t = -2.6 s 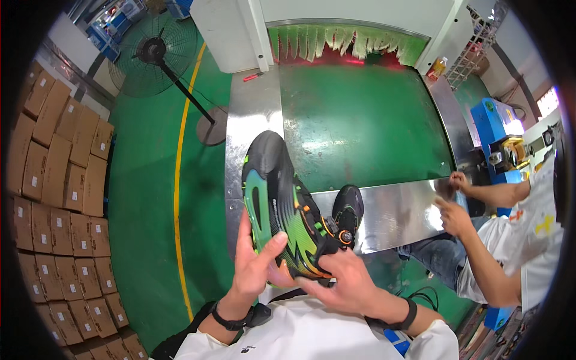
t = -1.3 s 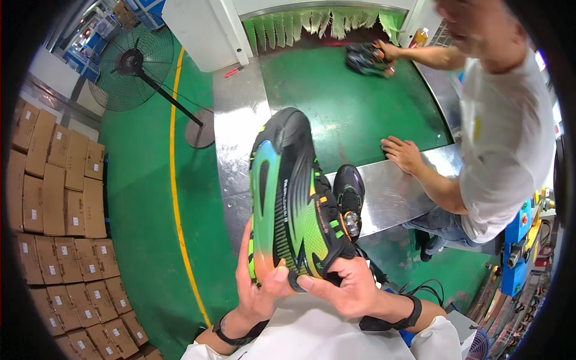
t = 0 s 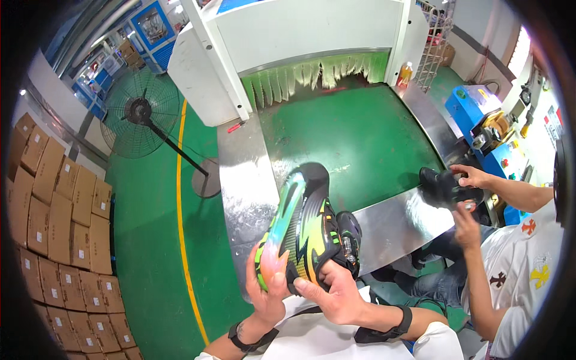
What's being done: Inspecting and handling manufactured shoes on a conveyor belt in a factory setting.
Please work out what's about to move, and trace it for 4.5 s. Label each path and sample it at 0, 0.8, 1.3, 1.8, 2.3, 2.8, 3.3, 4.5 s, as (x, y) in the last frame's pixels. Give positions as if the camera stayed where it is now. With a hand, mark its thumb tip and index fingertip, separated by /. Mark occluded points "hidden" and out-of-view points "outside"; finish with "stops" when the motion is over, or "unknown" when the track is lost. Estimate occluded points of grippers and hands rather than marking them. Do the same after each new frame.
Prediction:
black and green sneaker: (299, 232) (297, 238) (305, 225) (311, 236) (304, 230) (292, 252) (290, 276) (295, 273)
left hand: (279, 274)/(258, 241) (277, 292)/(250, 243) (277, 262)/(256, 225) (293, 298)/(258, 252) (278, 298)/(250, 237) (283, 285)/(251, 240) (277, 300)/(249, 238) (277, 287)/(258, 242)
right hand: (297, 282)/(294, 269) (295, 294)/(293, 276) (287, 262)/(288, 253) (297, 280)/(300, 271) (298, 267)/(290, 265) (287, 292)/(299, 263) (294, 284)/(292, 272) (298, 267)/(298, 278)

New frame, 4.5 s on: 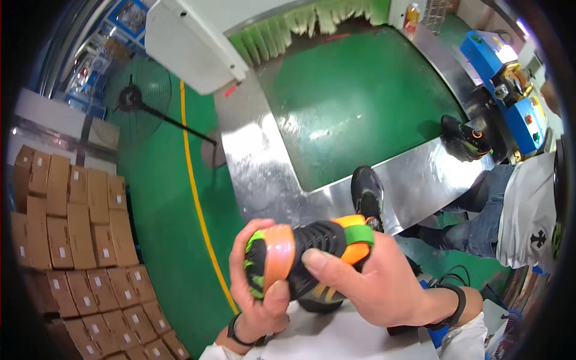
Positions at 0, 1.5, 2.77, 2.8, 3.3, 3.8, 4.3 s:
black and green sneaker: (306, 261) (299, 270) (299, 264) (298, 264) (300, 267) (288, 278) (285, 296)
left hand: (282, 286)/(259, 223) (249, 273)/(268, 223) (257, 287)/(256, 228) (258, 288)/(256, 227) (270, 294)/(256, 240) (204, 267)/(217, 204) (229, 271)/(271, 234)
right hand: (308, 255)/(311, 265) (317, 310)/(310, 235) (316, 301)/(304, 235) (317, 302)/(304, 236) (321, 310)/(314, 229) (319, 315)/(315, 225) (317, 336)/(307, 241)

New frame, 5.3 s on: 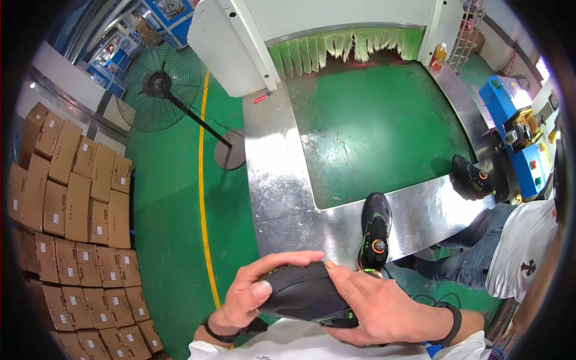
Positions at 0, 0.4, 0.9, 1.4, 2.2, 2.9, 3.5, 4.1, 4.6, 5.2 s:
black and green sneaker: (311, 295) (325, 297) (341, 293) (343, 295) (331, 297) (351, 310) (354, 302) (346, 279) (329, 239) (325, 235)
left hand: (268, 280)/(308, 255) (296, 279)/(321, 261) (281, 279)/(326, 223) (290, 283)/(326, 232) (283, 278)/(323, 241) (293, 294)/(328, 247) (299, 296)/(340, 243) (312, 254)/(338, 228) (344, 260)/(315, 235) (335, 251)/(319, 231)
right hand: (334, 324)/(334, 261) (349, 326)/(339, 265) (352, 328)/(330, 259) (351, 327)/(331, 256) (318, 315)/(324, 248) (314, 305)/(322, 260) (326, 298)/(331, 261) (325, 273)/(332, 249) (315, 212)/(336, 209) (381, 243)/(394, 222)

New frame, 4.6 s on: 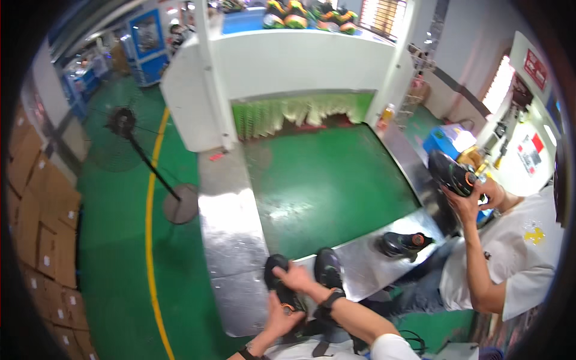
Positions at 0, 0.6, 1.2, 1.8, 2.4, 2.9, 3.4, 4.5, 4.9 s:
black and green sneaker: (284, 292) (285, 292) (286, 283) (286, 272) stops
black and green sneaker: (329, 273) (343, 285) outside outside outside (330, 307) (327, 312) (279, 308) (274, 295)
left hand: (305, 310)/(272, 289) (298, 301)/(280, 285) outside/(312, 315) outside/(334, 334) (269, 337)/(294, 312) (274, 318)/(297, 302) (265, 306)/(294, 292) (210, 280)/(232, 270) (196, 277)/(215, 266)
right hand: (273, 268)/(291, 265) (338, 291)/(348, 271) (334, 319)/(309, 288) (348, 338)/(319, 329) (336, 327)/(315, 299) (322, 311)/(320, 286) (311, 312)/(313, 286) (312, 342)/(316, 282) (311, 300)/(294, 285)

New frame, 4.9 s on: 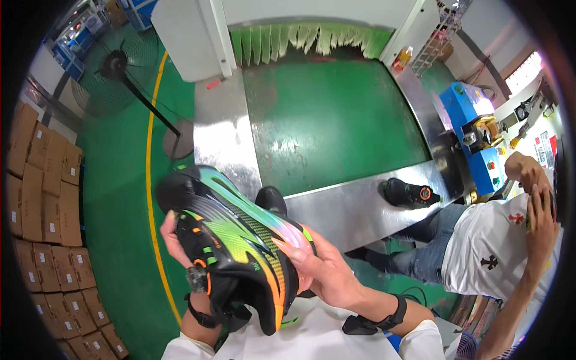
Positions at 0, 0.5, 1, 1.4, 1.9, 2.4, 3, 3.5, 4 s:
black and green sneaker: (272, 202) (272, 202) (272, 202) (272, 202) (272, 202) (272, 202) (271, 219) (316, 276) (320, 295)
black and green sneaker: (239, 243) (239, 233) (245, 228) (271, 203) (278, 203) (324, 206) (300, 214) (322, 232) (340, 256)
left hand: (170, 215)/(190, 200) (176, 208)/(200, 191) (193, 185)/(221, 186) (286, 298)/(293, 246) (276, 287)/(261, 232) (282, 266)/(274, 246) (281, 251)/(282, 231) (309, 232)/(306, 238) (334, 241)/(333, 234)
right hand: (296, 251)/(279, 227) (304, 232)/(287, 219) (292, 291)/(296, 262) (312, 270)/(319, 257) (305, 287)/(313, 268) (324, 244)/(332, 239) (295, 251)/(307, 243) (335, 264)/(341, 257) (345, 289)/(350, 282)

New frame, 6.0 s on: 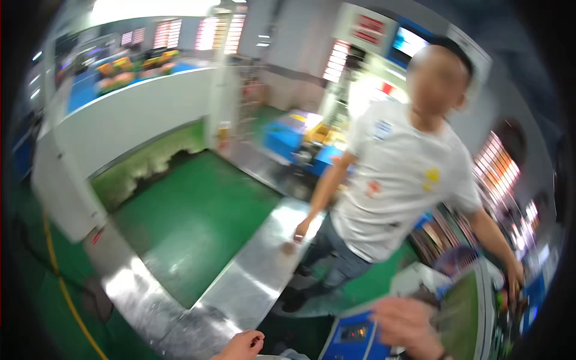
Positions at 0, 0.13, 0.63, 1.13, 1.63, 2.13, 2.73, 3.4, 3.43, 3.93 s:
left hand: (261, 343)/(262, 338) (243, 353)/(241, 347) outside (224, 359)/(218, 358) outside outside outside outside outside outside
right hand: (408, 323)/(407, 312) (297, 326)/(292, 314) (250, 322)/(251, 319) (136, 313)/(118, 297) unknown

